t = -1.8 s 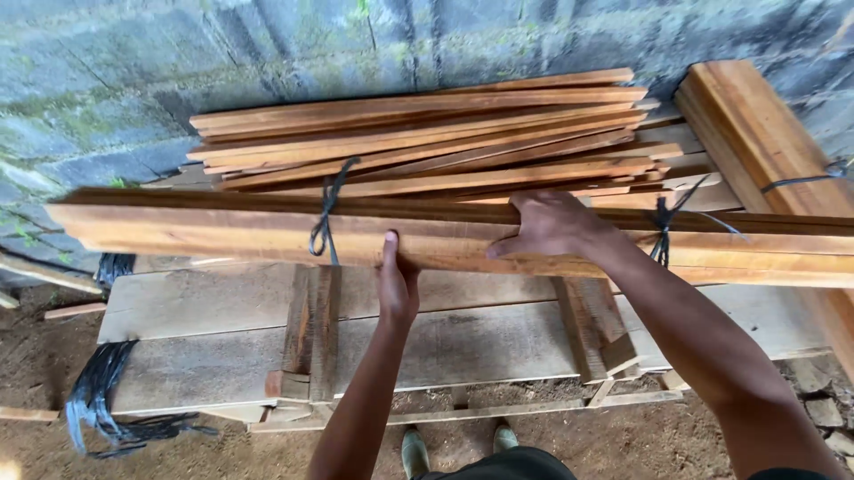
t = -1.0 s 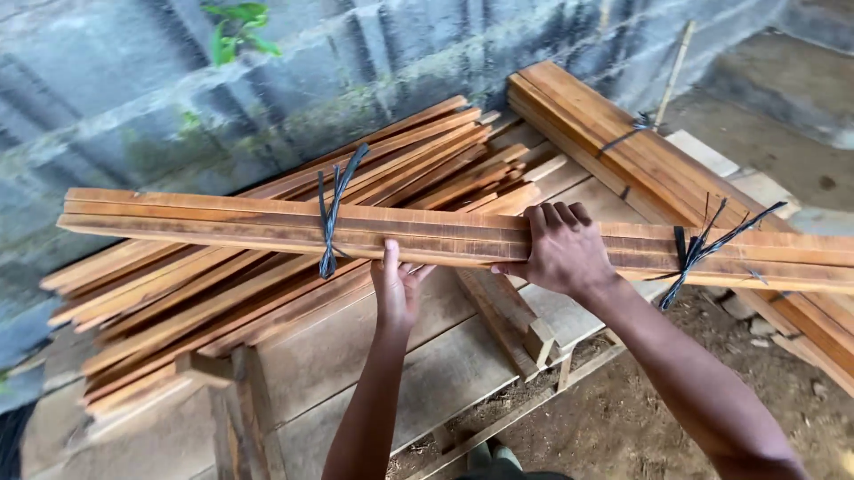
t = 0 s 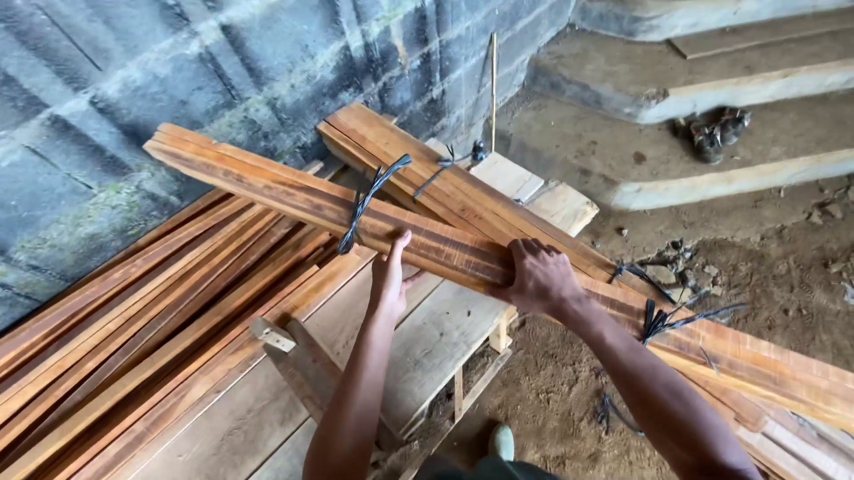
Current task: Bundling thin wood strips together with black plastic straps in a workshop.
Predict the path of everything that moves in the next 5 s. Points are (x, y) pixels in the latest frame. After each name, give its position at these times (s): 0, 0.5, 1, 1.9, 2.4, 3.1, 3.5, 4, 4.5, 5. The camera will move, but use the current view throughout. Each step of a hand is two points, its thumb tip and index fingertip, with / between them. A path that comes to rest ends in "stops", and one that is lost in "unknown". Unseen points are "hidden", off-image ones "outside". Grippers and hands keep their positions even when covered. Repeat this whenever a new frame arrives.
tied bundle of wood strips: (474, 263) (518, 212) (519, 198) (521, 181) (504, 172) (506, 170) (512, 172) (513, 188) (510, 187) (522, 196)
left hand: (408, 231)/(397, 242) (457, 197)/(447, 218) (466, 171)/(446, 194) (468, 175)/(439, 170) (451, 165)/(424, 160) (451, 167)/(425, 163) (455, 169)/(426, 151) (480, 176)/(468, 157) (478, 181)/(468, 160) (472, 189)/(468, 171)
right hand: (486, 294)/(511, 265) (519, 245)/(547, 224) (517, 232)/(546, 216) (511, 217)/(534, 202) (493, 206)/(517, 193) (496, 207)/(519, 194) (495, 203)/(521, 197) (502, 225)/(526, 206) (504, 225)/(525, 206) (512, 189)/(525, 187)

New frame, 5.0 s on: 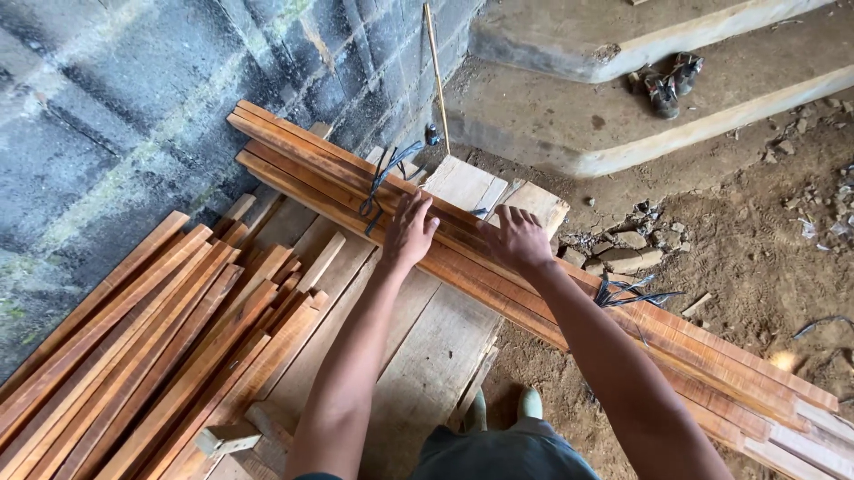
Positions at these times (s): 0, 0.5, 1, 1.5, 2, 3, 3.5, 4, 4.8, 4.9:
tied bundle of wood strips: (491, 244) (266, 145) stops
left hand: (438, 220)/(431, 198) (407, 246)/(395, 215) (389, 373)/(376, 338) outside outside outside outside outside outside outside
right hand: (481, 224)/(496, 214) (442, 248)/(459, 206) (401, 349)/(410, 298) (325, 454)/(318, 398) outside (191, 458)/(222, 470) (214, 467)/(207, 476) (193, 469)/(200, 454) (191, 445)/(194, 427) (189, 451)/(193, 433)

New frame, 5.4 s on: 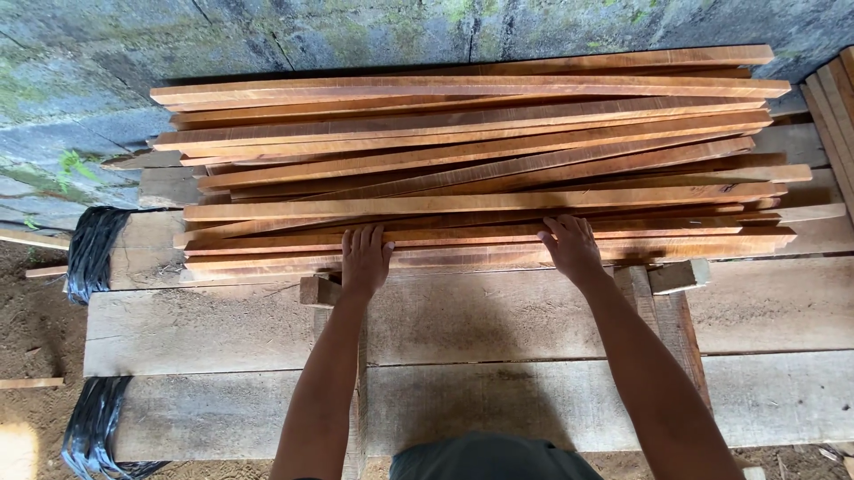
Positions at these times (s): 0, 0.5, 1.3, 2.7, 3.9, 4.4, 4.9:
reddish wood strip with pale end: (467, 236) (475, 214) (472, 188) stops
brown wood strip with saw marks: (487, 252) (487, 252) (488, 250) (517, 248) (499, 307) (493, 309) (488, 303)
left hand: (391, 242)/(379, 228) (387, 218)/(374, 206) (399, 260)/(390, 241) (379, 250)/(379, 244) (418, 330)/(404, 312) (411, 332)/(398, 308) (406, 306)/(394, 303)
right hand: (539, 235)/(545, 220) (549, 202)/(557, 193) (542, 256)/(548, 235) (579, 262)/(601, 233) (541, 328)/(563, 307) (549, 329)/(565, 306) (550, 314)/(555, 302)

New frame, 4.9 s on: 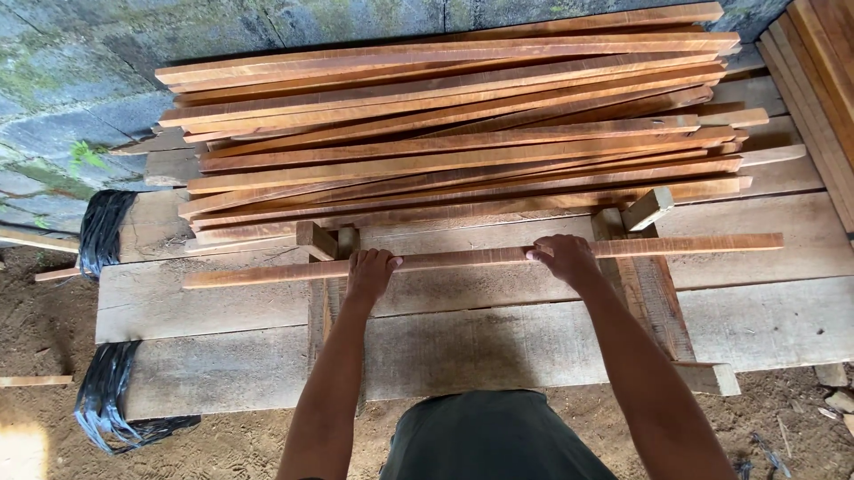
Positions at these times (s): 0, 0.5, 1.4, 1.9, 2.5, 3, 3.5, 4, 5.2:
left hand: (400, 260)/(389, 260) (389, 272)/(384, 250) (454, 280)/(447, 238) (406, 267)/(403, 248) (406, 258)/(397, 249) (411, 263)/(402, 252) (411, 260)/(406, 252) (403, 262)/(400, 249) (397, 281)/(385, 268)
right hand: (532, 254)/(537, 245) (545, 262)/(546, 236) (460, 279)/(468, 233) (531, 257)/(541, 231) (534, 243)/(542, 242) (526, 249)/(545, 243) (527, 251)/(547, 239) (523, 255)/(540, 236) (541, 269)/(553, 253)

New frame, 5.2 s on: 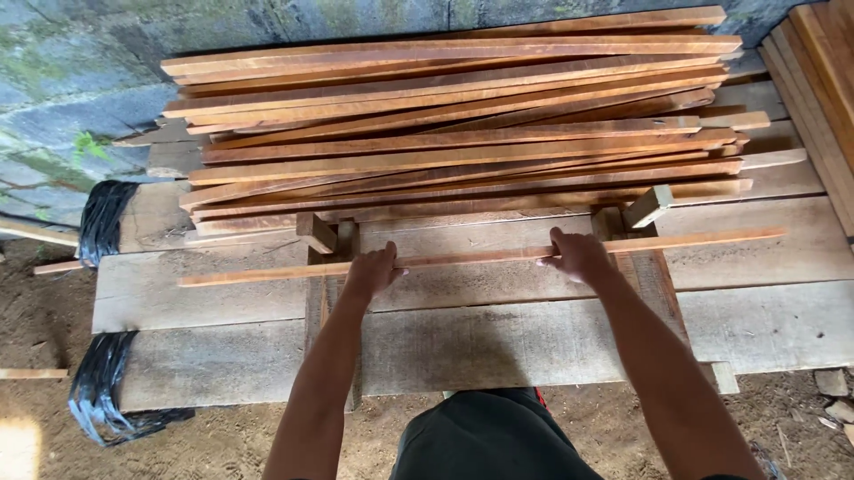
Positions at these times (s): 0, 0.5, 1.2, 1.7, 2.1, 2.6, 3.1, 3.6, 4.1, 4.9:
left hand: (400, 273)/(389, 259) (407, 267)/(393, 248) (410, 257)/(397, 249) (401, 265)/(391, 246) (403, 264)/(396, 247) (447, 251)/(443, 246) (394, 242)/(388, 241) (394, 244)/(389, 242) (391, 242)/(382, 244) (391, 202)/(385, 190)
right hand: (544, 264)/(557, 249) (537, 255)/(549, 233) (532, 247)/(546, 241) (541, 258)/(549, 234) (525, 246)/(538, 235) (459, 253)/(468, 245) (540, 230)/(551, 231) (542, 228)/(551, 231) (545, 228)/(553, 234) (548, 181)/(555, 164)

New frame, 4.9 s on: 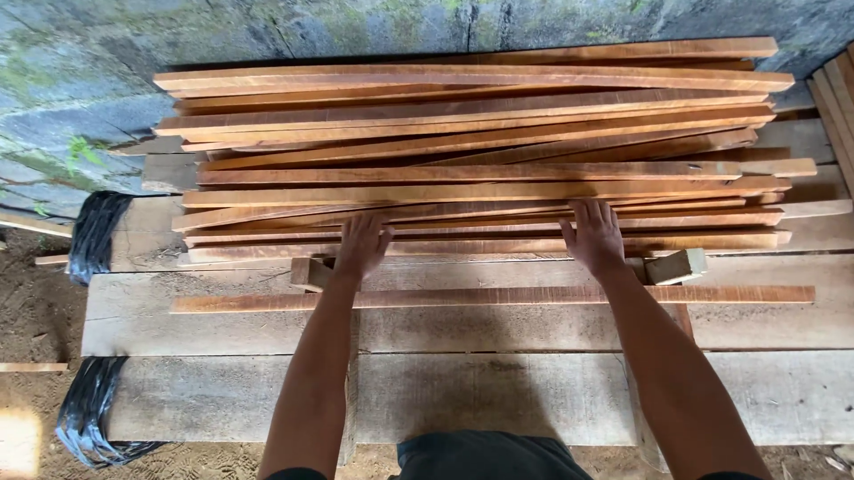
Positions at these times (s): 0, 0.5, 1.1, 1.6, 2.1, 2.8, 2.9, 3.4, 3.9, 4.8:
golden wood strip with dark knot: (478, 192) (474, 192) (496, 218) (508, 245) (507, 290) (484, 312) (491, 305) (487, 304) (488, 311) (483, 329)
left hand: (388, 234)/(382, 220) (379, 210)/(372, 188) (364, 236)/(362, 217) (366, 246)/(364, 225) (369, 294)/(359, 273) (387, 311)/(377, 290) (388, 311)/(379, 291) (422, 312)/(411, 291) (390, 313)/(383, 289) (389, 333)/(380, 309)
right hand: (563, 221)/(572, 205) (551, 203)/(561, 178) (572, 227)/(592, 216) (620, 234)/(625, 231) (602, 274)/(622, 264) (578, 310)/(585, 289) (576, 309)/(581, 289) (537, 312)/(541, 289) (576, 314)/(578, 288) (567, 332)/(574, 305)

